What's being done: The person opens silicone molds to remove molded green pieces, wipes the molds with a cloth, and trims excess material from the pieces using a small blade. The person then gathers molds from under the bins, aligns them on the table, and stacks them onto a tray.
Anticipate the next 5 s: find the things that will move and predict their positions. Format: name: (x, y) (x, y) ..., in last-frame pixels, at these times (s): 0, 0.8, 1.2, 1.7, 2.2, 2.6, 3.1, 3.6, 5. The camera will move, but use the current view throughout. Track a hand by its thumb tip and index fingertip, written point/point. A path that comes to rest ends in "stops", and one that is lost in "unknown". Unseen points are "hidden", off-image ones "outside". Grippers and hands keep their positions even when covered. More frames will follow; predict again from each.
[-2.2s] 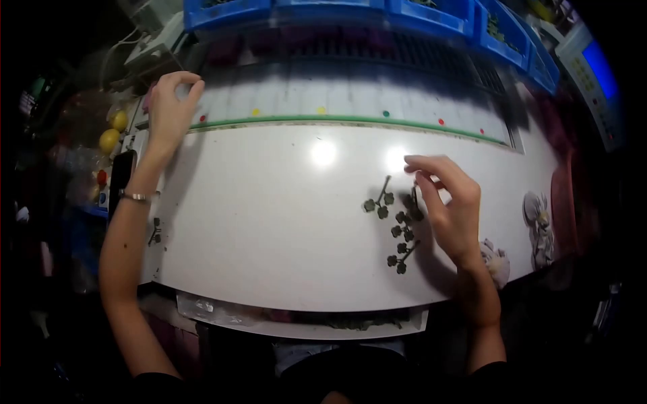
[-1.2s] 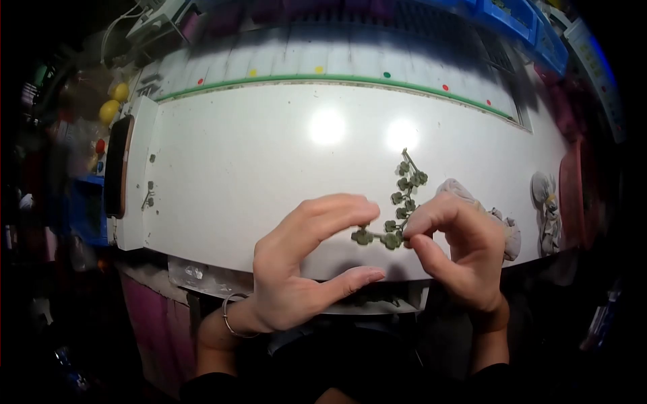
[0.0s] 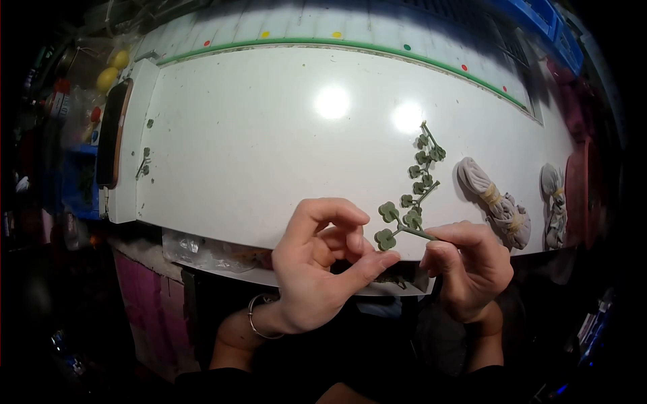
green molded clover sprig: (399, 226) (271, 203) (290, 227) (412, 249) (430, 251) (425, 251) (419, 248) stops
left hand: (385, 261)/(359, 209) (255, 200)/(255, 179) (285, 228)/(281, 201) (395, 250)/(398, 223) (416, 254)/(421, 234) (413, 256)/(415, 235) (405, 252)/(408, 236) (402, 254)/(404, 239) (398, 255)/(405, 240)
right hand: (426, 240)/(432, 234) (291, 274)/(278, 260) (292, 286)/(277, 270) (423, 257)/(446, 239) (427, 248)/(449, 236) (427, 250)/(449, 239) (424, 250)/(444, 243) (421, 250)/(442, 241) unknown

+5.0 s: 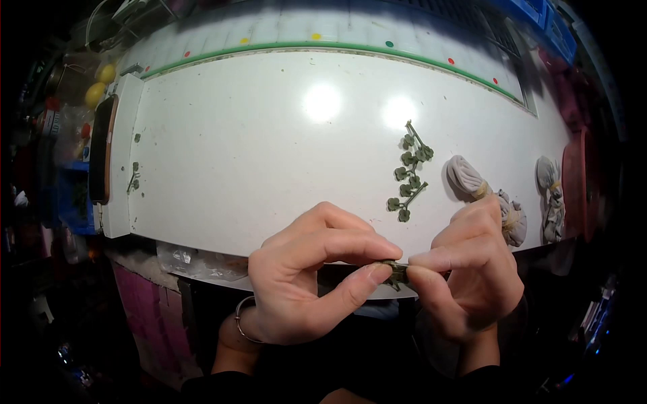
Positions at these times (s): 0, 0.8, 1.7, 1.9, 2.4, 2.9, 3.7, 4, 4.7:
green molded clover sprig: (391, 267) (390, 266) (391, 265) (392, 263) (348, 210) (324, 202) (367, 236) (324, 198) (287, 155)
green molded clover sprig: (404, 203) (404, 203) (404, 203) (404, 203) (404, 203) (404, 203) (404, 203) (404, 203) (396, 218)
small metal scalpel blade: hidden (401, 259) (402, 259) (405, 258) hidden hidden (326, 208) stops
left hand: (377, 267)/(382, 252) (375, 266)/(382, 251) (383, 266)/(382, 253) (381, 266)/(382, 251) (320, 219)/(321, 203) (308, 227)/(308, 212) (373, 254)/(373, 241) (338, 220)/(338, 208) (384, 222)/(380, 188)

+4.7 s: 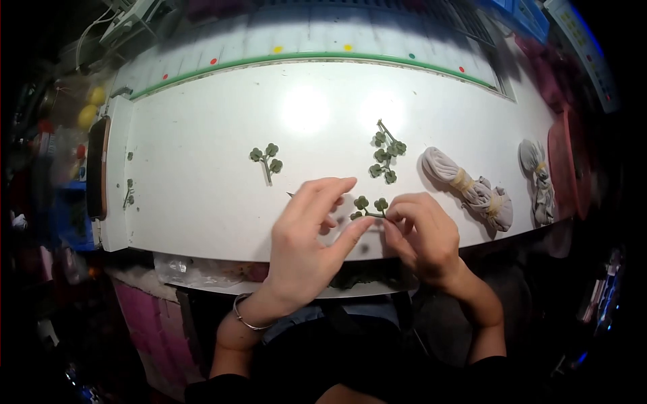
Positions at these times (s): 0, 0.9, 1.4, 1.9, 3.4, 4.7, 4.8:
green molded clover sprig: (370, 211) (376, 256) (364, 273) (358, 280) (282, 317) (293, 312) (289, 314)
small metal scalpel blade: (291, 194) (291, 194) (291, 194) (291, 194) (338, 282) (345, 278) (347, 276)
left hand: (359, 216)/(351, 183) (367, 291)/(348, 211) (362, 279)/(351, 225) (349, 264)/(350, 245) (315, 281)/(320, 264) (325, 284)/(332, 265) (324, 284)/(334, 265)
right hand: (391, 222)/(395, 213) (404, 261)/(420, 244) (397, 276)/(414, 265) (401, 273)/(409, 265) (357, 280)/(363, 263) (364, 276)/(369, 263) (362, 276)/(367, 262)

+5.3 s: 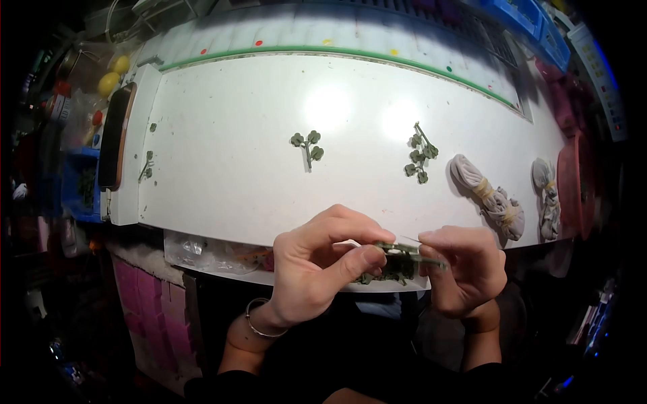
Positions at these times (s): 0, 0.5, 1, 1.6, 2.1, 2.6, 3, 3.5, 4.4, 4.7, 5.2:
green molded clover sprig: (404, 252) (364, 198) (388, 218) (391, 223) (379, 222) (383, 254) (403, 259) (415, 271) (395, 232) (405, 243) (399, 230)
small metal scalpel blade: (413, 240) (402, 228) (420, 217) (405, 256) (395, 254) (410, 251) (426, 248) (437, 256) (443, 258) (439, 250) (447, 231)
left hand: (374, 255)/(386, 235) (336, 200)/(356, 201) (360, 219)/(362, 218) (364, 249)/(369, 209) outside (383, 250)/(373, 199) (396, 256)/(405, 228) (413, 261)/(423, 236) (381, 225)/(375, 199) (392, 235)/(387, 199) (390, 228)/(390, 196)
right hand: (414, 248)/(428, 234) (412, 229)/(413, 224) (420, 222)/(428, 213) (413, 250)/(410, 244) (402, 249)/(400, 239) (407, 275)/(399, 266) (437, 251)/(441, 238) (448, 250)/(453, 242) (452, 258)/(456, 249) (446, 257)/(450, 241) (455, 237)/(457, 223)

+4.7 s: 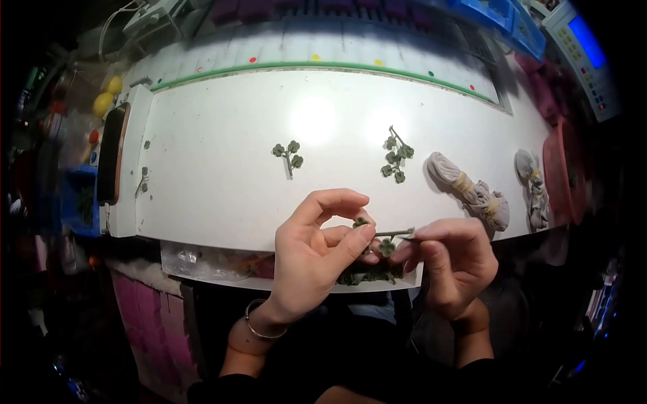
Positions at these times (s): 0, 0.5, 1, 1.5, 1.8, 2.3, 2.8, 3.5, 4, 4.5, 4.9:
green molded clover sprig: (378, 236) (373, 225) (285, 174) (260, 160) stops
green molded clover sprig: (393, 168) (393, 168) (393, 168) (393, 168) (393, 168) (397, 221) (410, 256) (412, 264) (413, 264) (409, 263) (395, 250)
small metal scalpel blade: (408, 239) (417, 222) (403, 184) (398, 194) (416, 191) (431, 227) (423, 237) hidden hidden hidden hidden
left hand: (365, 230)/(360, 198) (364, 224)/(364, 195) (279, 172)/(273, 156) (311, 174)/(305, 147) (394, 183)/(386, 153) (382, 232)/(383, 203) (396, 264)/(395, 246) (399, 271)/(403, 253) (402, 270)/(406, 254) (405, 269)/(408, 233) (383, 237)/(390, 217)
right hand: (419, 246)/(421, 231) (428, 228)/(427, 214) (409, 188)/(406, 190) (408, 196)/(402, 196) (425, 194)/(419, 195) (434, 230)/(438, 218) (423, 248)/(435, 222) (423, 270)/(434, 259) (425, 271)/(425, 258) (427, 267)/(443, 255) (405, 286)/(415, 272)

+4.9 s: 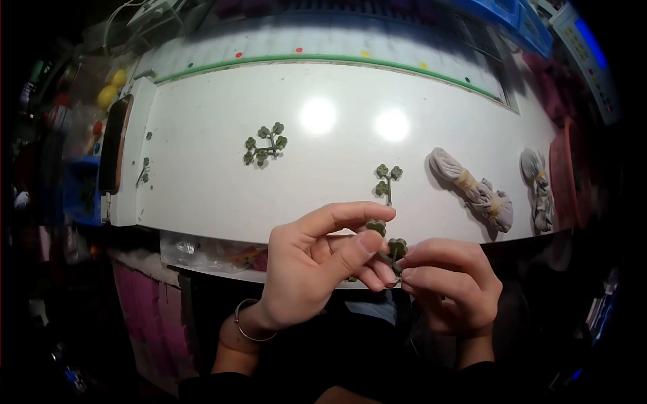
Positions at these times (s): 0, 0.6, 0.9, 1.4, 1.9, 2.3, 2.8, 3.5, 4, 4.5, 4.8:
green molded clover sprig: (388, 245) (389, 226) (391, 235) (397, 231) (390, 234) (388, 236) (387, 238) (390, 236) (392, 237) (383, 253) (384, 274)
small metal scalpel blade: hidden hidden hidden hidden (383, 241) (384, 239) (383, 244) (392, 234) (394, 239) (403, 245) (399, 248)
left hand: (374, 231)/(384, 210) (352, 225)/(360, 183) (372, 248)/(375, 209) (372, 246)/(376, 213) (372, 256)/(381, 221) (373, 254)/(385, 224) (372, 253)/(384, 227) (376, 252)/(384, 225) (376, 253)/(384, 224) (370, 243)/(390, 224) (373, 252)/(392, 238)
right hand: (398, 284)/(408, 269) (425, 247)/(425, 233) (423, 245)/(419, 232) (418, 243)/(427, 233) (387, 259)/(388, 239) (394, 250)/(399, 235) (393, 247)/(399, 241) (394, 243)/(403, 232) (395, 246)/(404, 238) (410, 246)/(419, 236) (404, 250)/(412, 240)

